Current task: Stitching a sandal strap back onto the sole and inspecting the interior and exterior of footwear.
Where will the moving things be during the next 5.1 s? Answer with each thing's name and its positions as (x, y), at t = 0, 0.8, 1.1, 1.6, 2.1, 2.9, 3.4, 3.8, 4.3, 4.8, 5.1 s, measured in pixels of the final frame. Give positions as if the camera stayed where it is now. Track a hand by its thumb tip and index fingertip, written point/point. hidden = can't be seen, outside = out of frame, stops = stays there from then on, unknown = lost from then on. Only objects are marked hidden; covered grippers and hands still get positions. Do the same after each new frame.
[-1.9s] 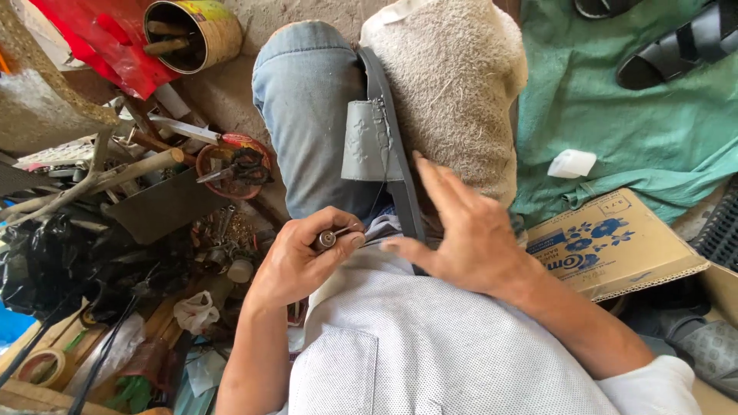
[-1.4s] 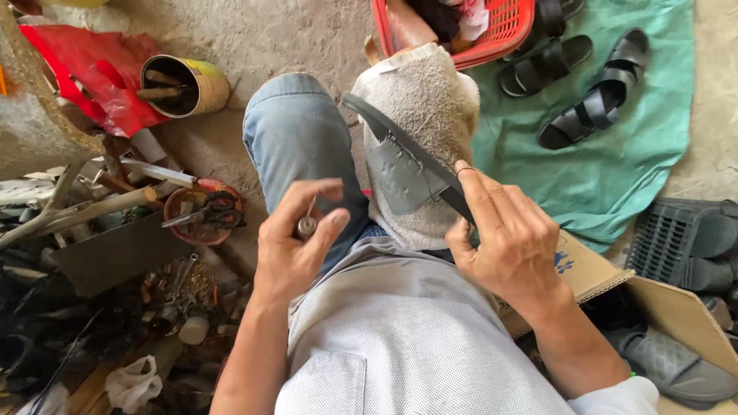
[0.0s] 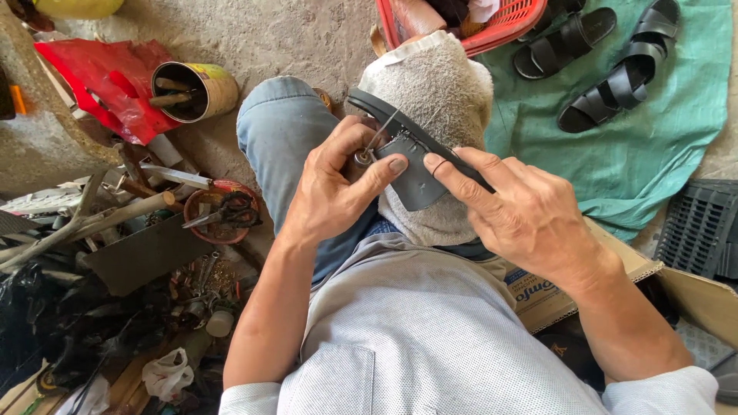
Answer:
gray slide sandal: (421, 152) (394, 158) (371, 161) (369, 165) (363, 172) (362, 171) (360, 169) (363, 163) (379, 175) stops
stitching awl: (368, 152) (324, 163) (345, 217) (348, 212) (347, 215) (347, 214) (350, 206) (358, 195) (378, 200) (386, 196) (390, 193)
left hand: (401, 158)/(373, 164) (327, 188)/(338, 165) (330, 242)/(342, 215) (331, 239)/(351, 211) (334, 244)/(350, 215) (335, 240)/(351, 211) (324, 241)/(356, 201) (329, 223)/(363, 189) (342, 224)/(382, 196) (356, 220)/(393, 191) (362, 212)/(398, 186)
right hand: (484, 191)/(432, 160) (451, 216)/(441, 162) (416, 204)/(408, 165) (415, 206)/(404, 170) (413, 212)/(398, 176) (403, 215)/(398, 175) (401, 203)/(392, 171) (406, 205)/(399, 166) (405, 224)/(413, 182) (411, 221)/(417, 181) (409, 219)/(420, 179)

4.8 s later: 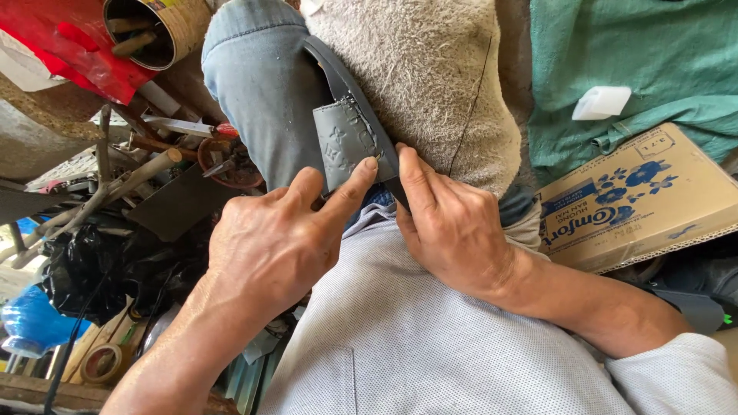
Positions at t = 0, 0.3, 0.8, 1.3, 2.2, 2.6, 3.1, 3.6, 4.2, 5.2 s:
gray slide sandal: (363, 130) (366, 129) (373, 121) (359, 129) (363, 124) (355, 160) (359, 176) (358, 165) (348, 151) (358, 147)
stitching awl: (362, 171) (366, 167) (377, 158) (363, 164) (377, 156) (313, 184) (322, 199) (319, 189) (320, 177) (288, 215)
thin black thread: (473, 110) (473, 110) (473, 110) (473, 110) (473, 110) (438, 146) (398, 187) (384, 160) hidden (342, 168)
left hand: (327, 204)/(370, 164) (334, 194)/(374, 159) (346, 190)/(386, 145) (335, 199)/(364, 164) (349, 185)/(380, 150) (322, 194)/(304, 177) (327, 204)/(312, 202) (336, 195)/(312, 192) (344, 181)/(300, 191) (322, 207)/(283, 227)
right hand: (401, 194)/(403, 145) (397, 193)/(408, 142) (400, 188)/(414, 135) (406, 192)/(408, 142) (400, 191)/(409, 139) (442, 171)/(443, 159) (410, 195)/(412, 190) (388, 173)/(383, 156) (408, 158)/(342, 156) (440, 185)/(416, 179)

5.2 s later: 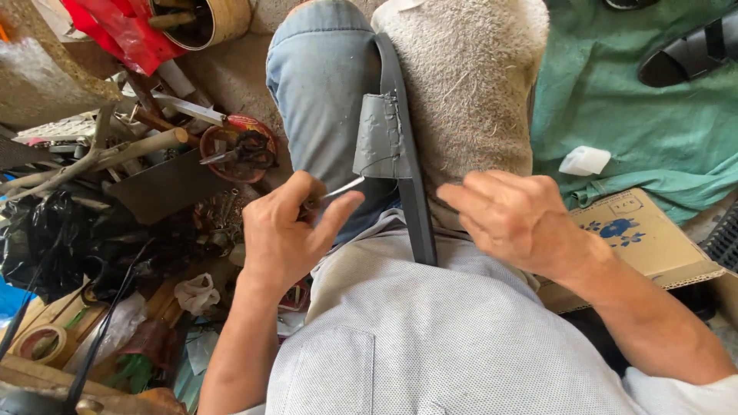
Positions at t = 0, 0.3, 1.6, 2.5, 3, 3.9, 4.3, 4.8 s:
stitching awl: (321, 199) (317, 217) (357, 210) (360, 210) (348, 215) (360, 214) (362, 211) (344, 213)
thin black thread: (378, 165) hidden hidden hidden (395, 187) (387, 165) (389, 167) (386, 184)
left hand: (355, 197)/(312, 211) (346, 201)/(330, 201) (388, 202)/(370, 185) (391, 192)/(394, 186) (383, 201)/(382, 200) (370, 200)/(379, 182) (392, 200)/(385, 181) (376, 203)/(375, 205)
right hand: (466, 195)/(446, 186) (479, 176)/(485, 132) (451, 171)/(444, 151) (448, 167)/(439, 149) (447, 165)/(440, 146) (449, 163)/(442, 142) (453, 163)/(444, 144) (442, 162)/(435, 143)

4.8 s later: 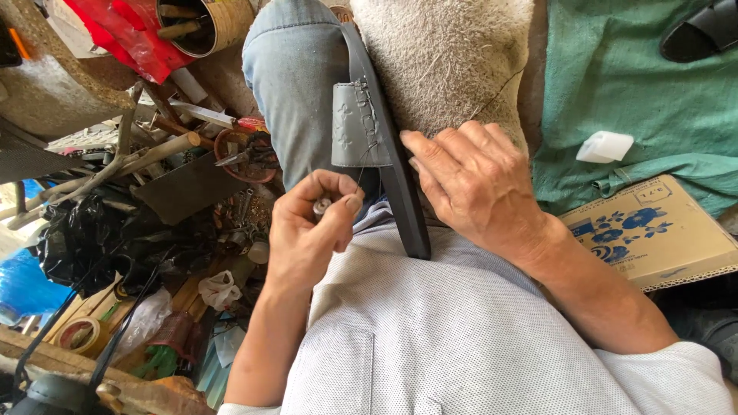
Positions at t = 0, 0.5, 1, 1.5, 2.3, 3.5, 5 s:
gray slide sandal: (378, 136) (378, 136) (378, 136) (378, 136) (376, 127) (367, 149) (378, 129)
stitching awl: (322, 206) (322, 220) (348, 219) (364, 216) (302, 198) (344, 209) (376, 174)
thin black thread: (360, 176) (362, 182) (471, 93) (474, 117) (496, 104) stops
left hand: (353, 196)/(353, 198) (352, 223)/(349, 228) (372, 229)/(371, 218) (383, 219)/(386, 216) (297, 218)/(304, 192) (326, 244)/(343, 213) (345, 198)/(382, 162)
right hand: (417, 153)/(408, 133) (475, 260)/(459, 245) (423, 162)/(400, 133) (426, 187)/(409, 173) (385, 208)/(402, 146) (387, 210)/(405, 155) (400, 195)/(413, 148)

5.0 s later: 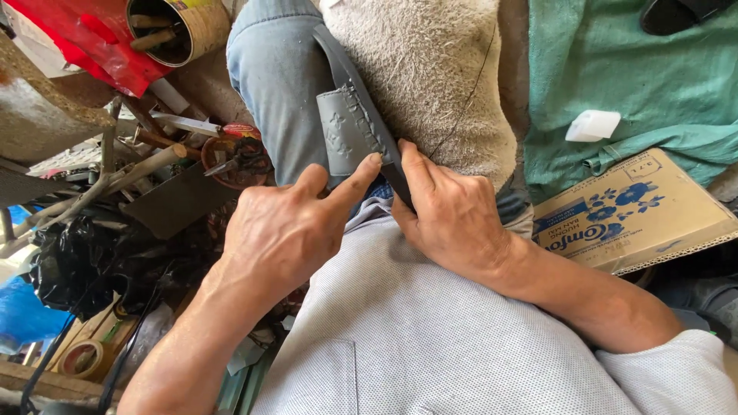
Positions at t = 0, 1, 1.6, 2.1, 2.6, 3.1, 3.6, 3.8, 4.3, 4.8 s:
gray slide sandal: (367, 124) (376, 122) (368, 130) (352, 131) (357, 148) (364, 153) (363, 142) (364, 137) (361, 134) (356, 133)
stitching awl: (369, 171) (385, 161) (374, 166) (372, 161) (329, 194) (323, 191) (348, 169) (344, 166) (312, 179) (325, 171)
thin black thread: (470, 98) (470, 98) (470, 98) (470, 98) (449, 141) (433, 229) (394, 151) (399, 147) (375, 149) (343, 168)
left hand: (339, 198)/(374, 158) (355, 186)/(393, 146) (352, 191)/(377, 163) (355, 187)/(374, 157) (314, 213)/(327, 203) (320, 208)/(308, 197) (344, 178)/(332, 120) (358, 178)/(331, 118) (351, 181)/(291, 173) (349, 173)/(310, 181)
right hand: (395, 190)/(404, 141) (406, 192)/(417, 138) (396, 193)/(410, 144) (382, 202)/(399, 143) (504, 83)/(527, 43) (457, 221)/(447, 224) (403, 165)/(395, 140) (413, 156)/(401, 121) (400, 152)/(371, 119) (422, 138)/(353, 130)

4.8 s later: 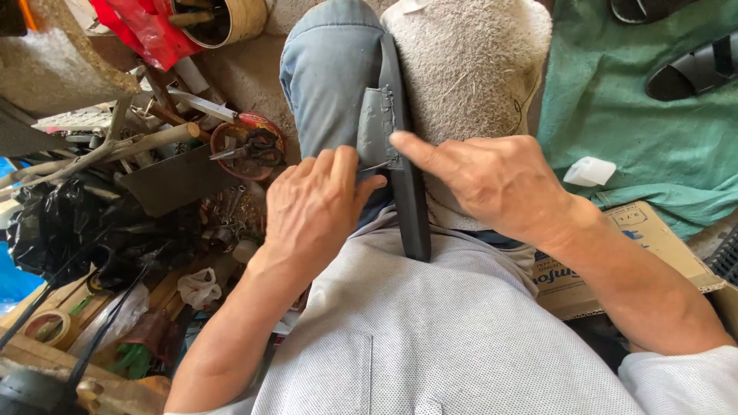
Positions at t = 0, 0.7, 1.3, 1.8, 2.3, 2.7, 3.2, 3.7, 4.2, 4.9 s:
stitching awl: (360, 172) (268, 227) (328, 212) (366, 213) (362, 210) (359, 213) (341, 229) (364, 202) (352, 218) (357, 212)
thin black thread: (380, 172) (338, 187) (429, 180) (467, 182) (447, 162) (433, 159) (381, 185) (420, 162) (387, 180) (422, 159)
left hand: (383, 177)/(344, 179) (320, 231)/(254, 246) (351, 206)/(340, 227) (367, 183)/(368, 170) (378, 199)/(375, 201) (376, 202)/(370, 195) (361, 197)/(356, 203) (384, 181)/(387, 168) (369, 202)/(377, 194) (373, 193)/(377, 161)
right hand: (461, 155)/(400, 137) (439, 160)/(401, 139) (462, 208)/(448, 196) (508, 219)/(514, 191) (474, 189)/(476, 166) (439, 179)/(440, 148) (441, 173)/(429, 165) (442, 168)/(425, 165) (442, 163)/(427, 158) (442, 163)/(427, 158)

